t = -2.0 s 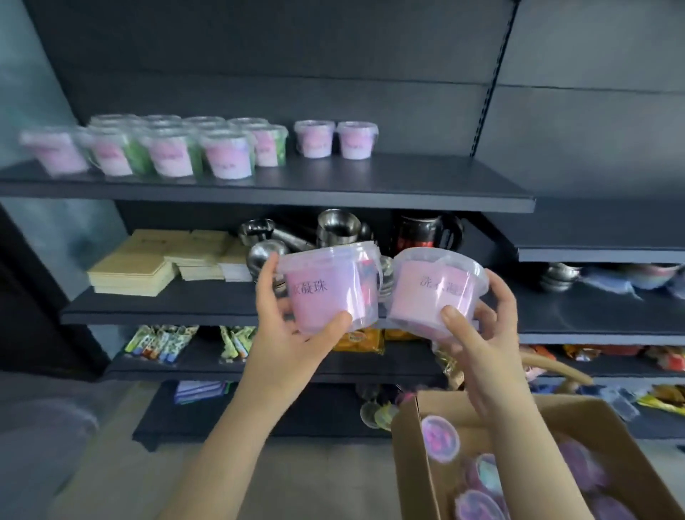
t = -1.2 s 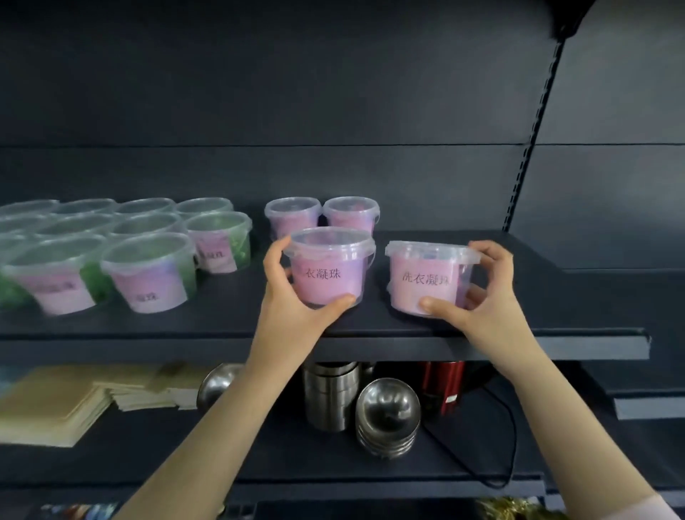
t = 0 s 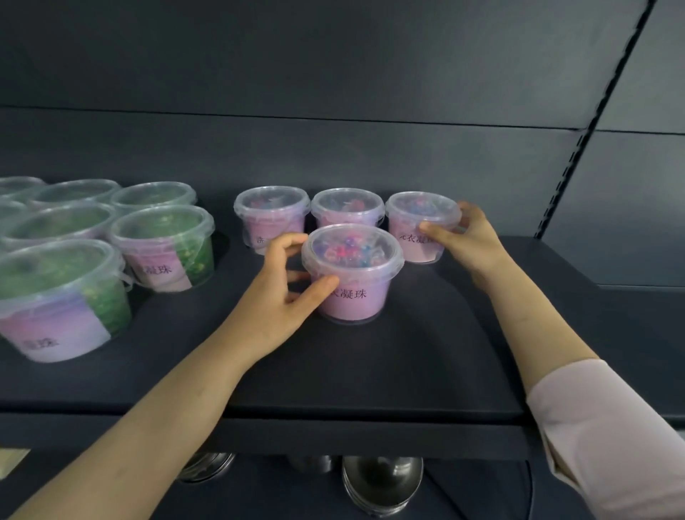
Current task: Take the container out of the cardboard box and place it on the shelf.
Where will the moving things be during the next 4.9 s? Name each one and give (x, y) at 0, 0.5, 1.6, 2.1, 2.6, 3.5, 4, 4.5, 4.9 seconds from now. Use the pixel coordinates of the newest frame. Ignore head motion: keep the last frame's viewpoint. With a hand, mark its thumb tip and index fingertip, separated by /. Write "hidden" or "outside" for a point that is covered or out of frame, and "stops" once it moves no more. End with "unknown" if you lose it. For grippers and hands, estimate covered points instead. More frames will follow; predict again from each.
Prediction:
pink laundry pod tub: (352, 273) (372, 272) (493, 233) stops
left hand: (335, 281)/(316, 235) (338, 275)/(332, 245) (423, 226)/(417, 213) (424, 227)/(425, 204) (421, 251)/(432, 211) outside outside outside outside
right hand: (419, 227)/(442, 210) (428, 245)/(413, 236) (528, 228)/(522, 222) (530, 220)/(518, 208) (526, 243)/(516, 221) unknown

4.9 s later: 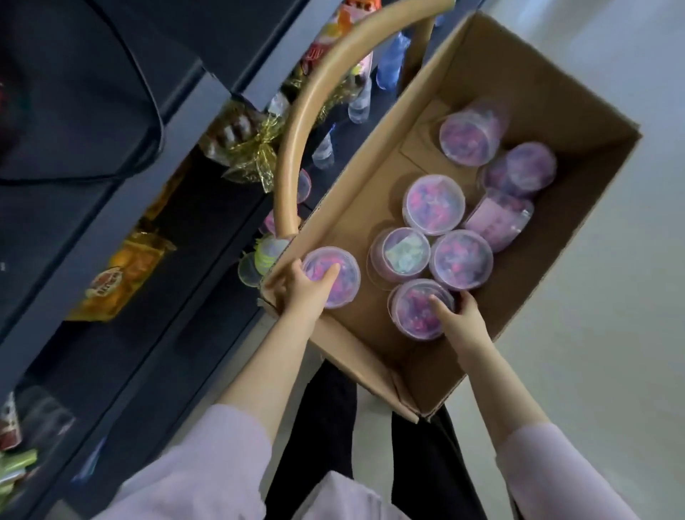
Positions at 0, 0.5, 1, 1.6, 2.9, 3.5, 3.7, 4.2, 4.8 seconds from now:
pink laundry pod tub: (331, 277) (347, 281) (358, 272) hidden hidden hidden hidden hidden hidden
pink laundry pod tub: (421, 309) (392, 320) (436, 300) hidden hidden hidden hidden hidden hidden
left hand: (337, 263)/(301, 261) (342, 275)/(326, 272) (342, 278)/(326, 278) unknown
right hand: (427, 297)/(453, 289) (402, 311)/(417, 309) (448, 289)/(454, 282) unknown

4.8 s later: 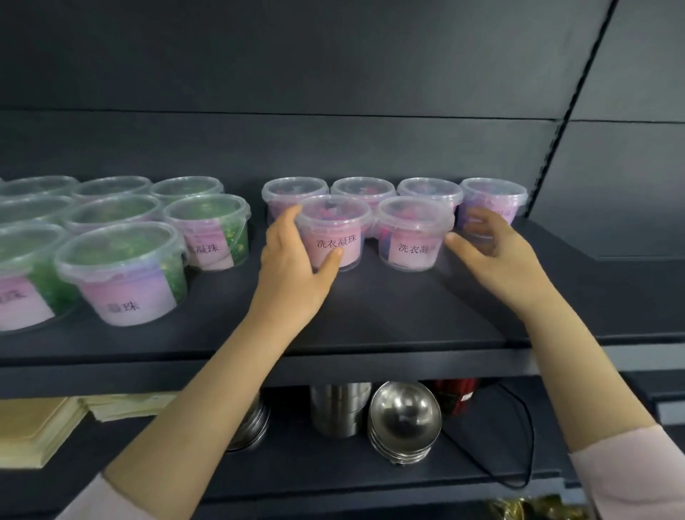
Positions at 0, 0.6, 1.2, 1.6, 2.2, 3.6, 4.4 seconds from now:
left hand: (340, 251)/(302, 209) outside/(385, 515) outside outside outside outside outside/(495, 511)
right hand: (446, 235)/(457, 213) outside outside outside outside outside outside

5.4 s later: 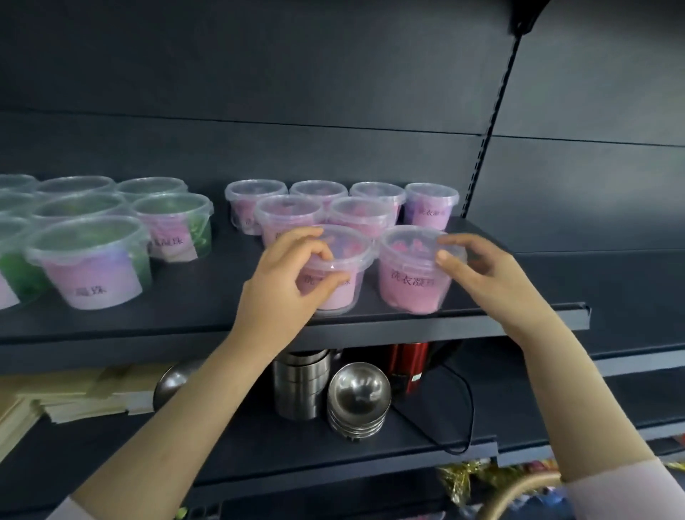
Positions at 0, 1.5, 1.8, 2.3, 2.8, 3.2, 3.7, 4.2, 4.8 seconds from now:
pink laundry pod tub: (335, 269) (425, 225) stops
pink laundry pod tub: (417, 269) (458, 260) (494, 246) (478, 228) stops
left hand: (346, 275)/(331, 259) (451, 248)/(438, 233) (439, 230)/(435, 207) (427, 237)/(431, 215) (428, 242)/(434, 214) (413, 344)/(421, 315) outside outside outside
right hand: (439, 251)/(436, 240) (501, 258)/(490, 248) (527, 241)/(523, 234) (511, 219)/(505, 211) (517, 221)/(507, 209) (547, 354)/(550, 321) outside outside outside

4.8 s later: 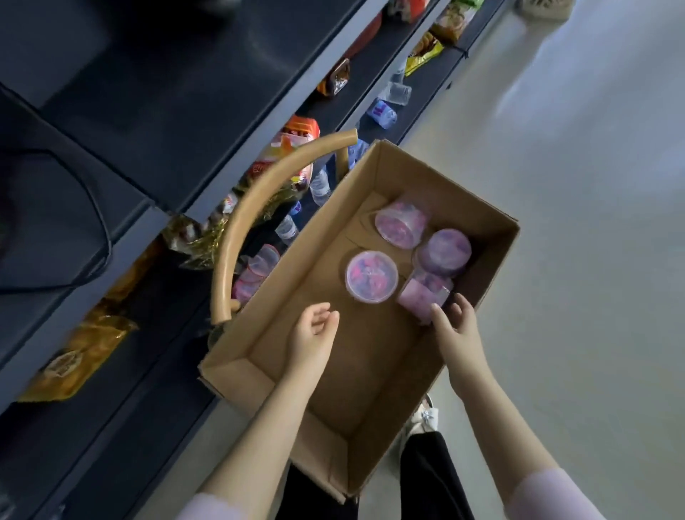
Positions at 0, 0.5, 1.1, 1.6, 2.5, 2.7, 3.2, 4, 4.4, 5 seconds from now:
pink laundry pod tub: (371, 277) (367, 274) (355, 283) (327, 304) hidden hidden hidden hidden hidden hidden
pink laundry pod tub: (424, 295) (415, 289) (405, 285) (414, 289) hidden hidden hidden hidden hidden hidden
left hand: (333, 314)/(331, 305) (351, 267)/(339, 265) (341, 284)/(329, 277) (304, 321)/(302, 317) unknown
right hand: (433, 304)/(453, 292) (419, 289)/(434, 278) (400, 289)/(409, 275) (419, 309)/(425, 282) unknown

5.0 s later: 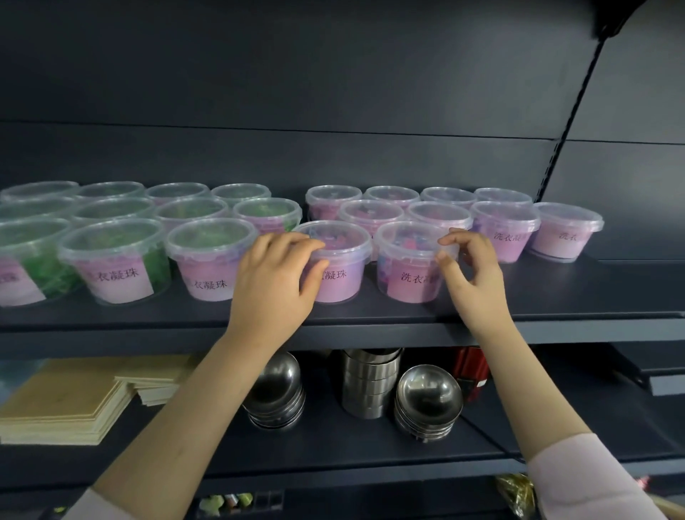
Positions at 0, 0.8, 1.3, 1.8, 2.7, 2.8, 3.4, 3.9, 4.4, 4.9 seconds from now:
pink laundry pod tub: (335, 261) (330, 259) (341, 257) (370, 238) (370, 238) (370, 238) hidden hidden hidden hidden
left hand: (318, 262)/(313, 245) (315, 259)/(317, 239) (313, 259)/(321, 240) (322, 260)/(323, 233) outside outside outside outside outside outside
right hand: (439, 254)/(438, 245) (448, 251)/(448, 234) (447, 250)/(448, 237) (466, 258)/(474, 238) unknown

